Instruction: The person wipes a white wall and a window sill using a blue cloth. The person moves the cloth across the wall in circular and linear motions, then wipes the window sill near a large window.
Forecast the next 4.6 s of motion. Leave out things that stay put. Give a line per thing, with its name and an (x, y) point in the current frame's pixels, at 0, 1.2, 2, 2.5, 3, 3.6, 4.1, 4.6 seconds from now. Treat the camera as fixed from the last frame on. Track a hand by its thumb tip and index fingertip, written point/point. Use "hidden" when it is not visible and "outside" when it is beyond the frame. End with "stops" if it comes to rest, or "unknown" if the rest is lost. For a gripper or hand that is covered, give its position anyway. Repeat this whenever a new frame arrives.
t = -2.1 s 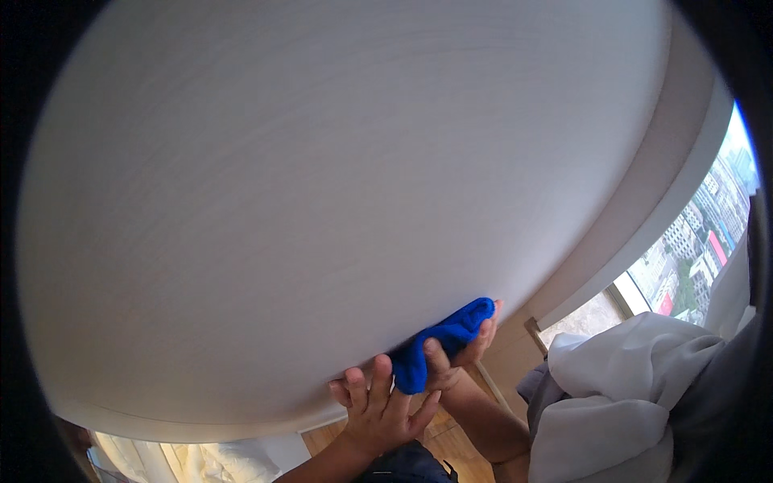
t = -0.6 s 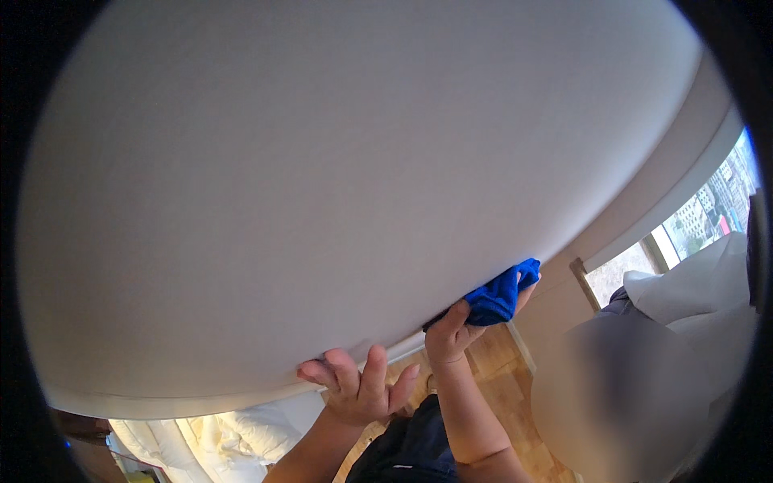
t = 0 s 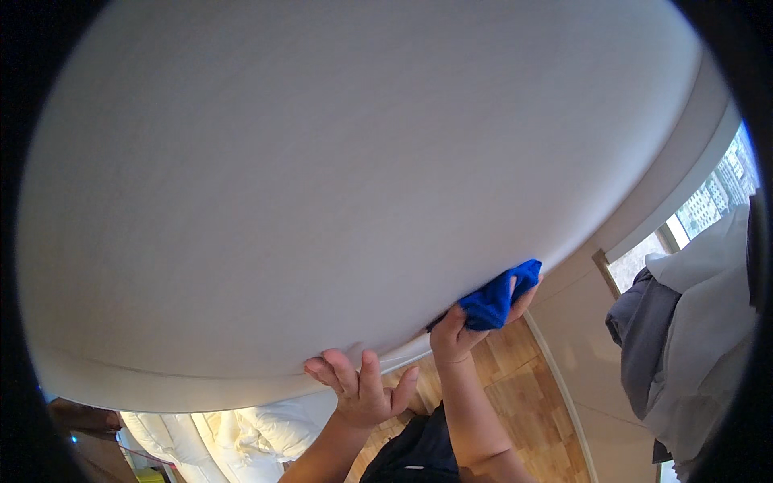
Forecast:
blue cloth: (495, 298) (266, 372) (278, 362) (254, 362) (235, 375) (213, 386) (186, 410) (174, 413)
left hand: (410, 377)/(365, 350) (343, 446)/(271, 433) (325, 345)/(268, 360) (297, 354)/(238, 371) (266, 368)/(212, 387) (238, 381)/(192, 394) (195, 395)/(172, 408) (182, 400)/(162, 410)
right hand: (446, 302)/(511, 277) (253, 380)/(245, 363) (368, 392)/(325, 365) (341, 402)/(297, 373) (306, 417)/(263, 400) (286, 418)/(247, 397) (268, 439)/(220, 417) (250, 427)/(213, 402)

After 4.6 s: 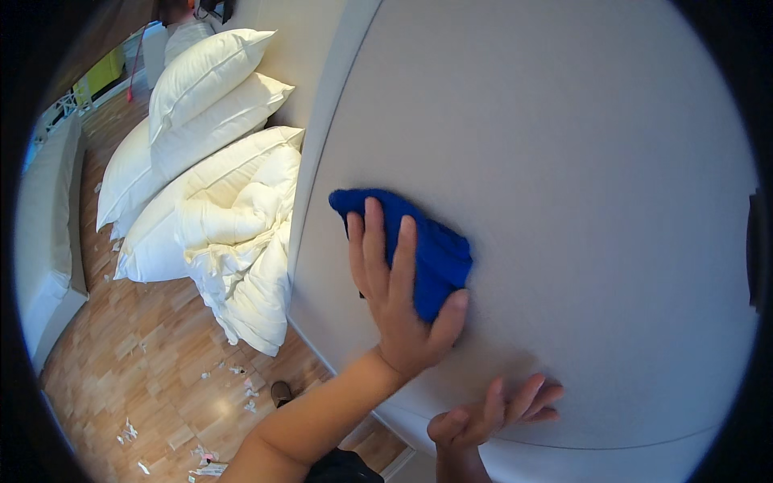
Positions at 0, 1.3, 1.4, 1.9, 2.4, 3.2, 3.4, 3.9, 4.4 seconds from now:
blue cloth: (413, 248) (346, 257) (361, 272) (332, 268) (329, 277) (405, 342) (398, 336) (423, 374) (449, 403)
left hand: (468, 296)/(419, 221) (390, 281)/(335, 234) (407, 311)/(369, 260) (364, 284)/(316, 249) (352, 290)/(311, 257) (440, 370)/(403, 333) (432, 366)/(399, 328) (455, 404)/(430, 374) (466, 426)/(432, 386)
right hand: (459, 417)/(501, 378) (388, 351)/(417, 316) (381, 353)/(408, 320) (382, 380)/(396, 354) (394, 388)/(405, 370) (430, 418)/(445, 400) (435, 422)/(452, 405) (444, 433)/(467, 419) (450, 453)/(478, 433)

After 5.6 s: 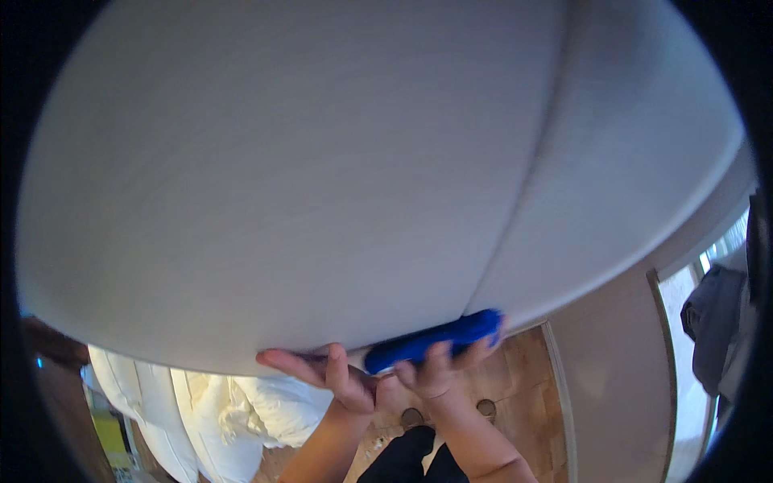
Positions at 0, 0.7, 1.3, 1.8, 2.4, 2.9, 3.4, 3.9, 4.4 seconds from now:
blue cloth: (432, 341) (506, 316) (539, 299) (581, 282) (610, 271) (634, 266) (661, 249) (658, 253) (635, 267)
left hand: (386, 388)/(334, 345) (491, 366)/(496, 337) (517, 355)/(528, 324) (559, 337)/(571, 301) (583, 329)/(597, 296) (581, 317)/(587, 284) (578, 320)/(590, 287) (580, 324)/(593, 295) (588, 328)/(600, 295)
right hand: (389, 364)/(429, 339) (448, 340)/(495, 312) (489, 327)/(528, 295) (545, 295)/(578, 273) (580, 291)/(608, 262) (620, 272)/(645, 258) (656, 253)/(674, 239) (646, 267)/(669, 244) (623, 277)/(646, 260)

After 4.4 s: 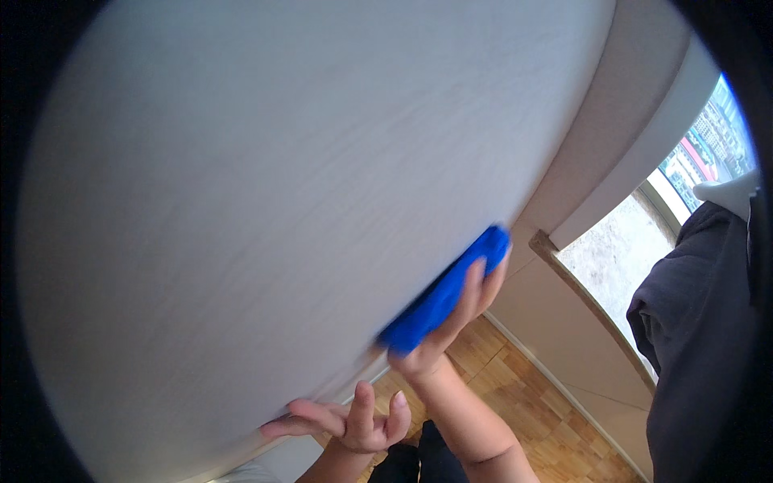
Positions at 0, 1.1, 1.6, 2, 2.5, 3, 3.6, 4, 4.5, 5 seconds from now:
blue cloth: (443, 292) (417, 323) (359, 368) (250, 448) (221, 469) (278, 426) (276, 416) (218, 447) (221, 449) (216, 440)
left hand: (393, 403)/(362, 378) (363, 435)/(328, 416) (314, 464)/(280, 453) outside/(223, 482) outside (253, 481)/(219, 471) (253, 468)/(213, 458) (255, 480)/(207, 467) (242, 481)/(213, 456) (245, 449)/(206, 439)
right hand: (403, 333)/(484, 253) (403, 346)/(458, 292) (335, 391)/(401, 338) (226, 467)/(254, 441) (202, 481)/(223, 466) (255, 437)/(307, 412) (261, 427)/(304, 404) (205, 457)/(194, 453) (254, 462)/(232, 458) (265, 446)/(248, 449)

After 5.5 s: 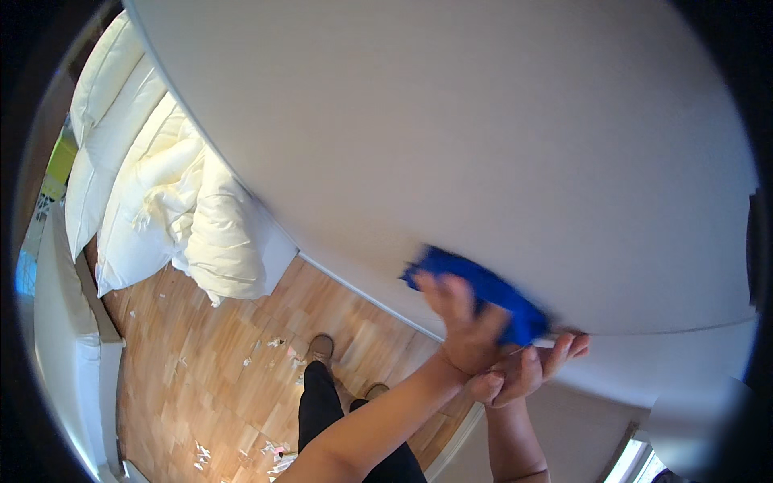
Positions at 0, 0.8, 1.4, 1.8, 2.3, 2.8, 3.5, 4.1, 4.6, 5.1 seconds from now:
blue cloth: (479, 293) (396, 217) (330, 192) (268, 147) (275, 204) (299, 221) (361, 256) (396, 284) (437, 297) (496, 335)
left hand: (526, 335)/(495, 293) (471, 276)/(443, 219) (397, 238)/(351, 184) (327, 166)/(254, 121) (285, 190)/(255, 197) (317, 217)/(279, 216) (338, 259)/(346, 251) (396, 288)/(389, 275) (431, 309)/(426, 294) (489, 359)/(486, 338)
right hand: (493, 377)/(531, 349) (434, 335)/(465, 297) (368, 303)/(372, 257) (354, 266)/(361, 237) (352, 261)/(365, 228) (355, 274)/(366, 246) (377, 319)/(376, 281) (400, 319)/(413, 301) (432, 327)/(450, 315) (457, 345)/(508, 343)

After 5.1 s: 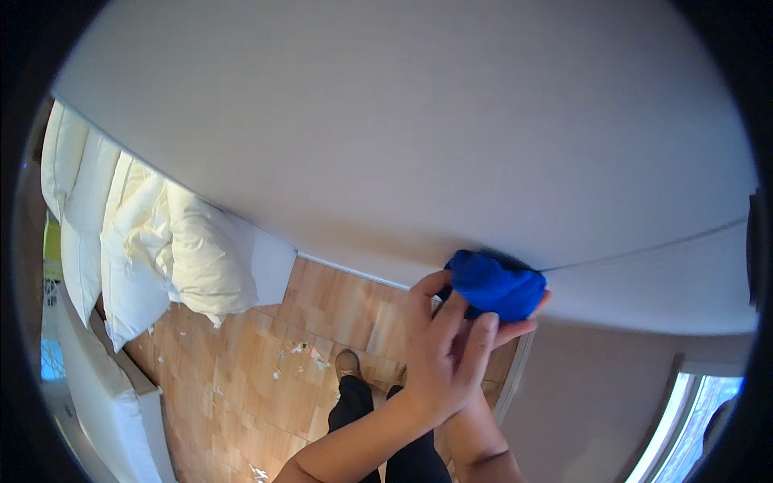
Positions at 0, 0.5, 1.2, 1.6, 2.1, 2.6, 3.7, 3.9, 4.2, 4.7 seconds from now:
blue cloth: (495, 285) (469, 287) (543, 296) (607, 317) (630, 327) (645, 329) (660, 340) (653, 340) (635, 336) (612, 324)
left hand: (487, 316)/(481, 291) (459, 313)/(452, 301) (529, 344)/(556, 315) (563, 355)/(595, 336) (586, 345)/(617, 322) (606, 344)/(637, 323) (624, 347)/(647, 326) (625, 345)/(647, 323) (616, 352)/(640, 334) (585, 354)/(606, 334)
right hand: (457, 306)/(516, 291) (416, 289)/(498, 301) (490, 282)/(557, 305) (572, 296)/(618, 322) (610, 311)/(641, 329) (627, 318)/(653, 329) (649, 328)/(667, 338) (650, 331)/(658, 339) (639, 333)/(637, 335) (612, 322)/(615, 330)

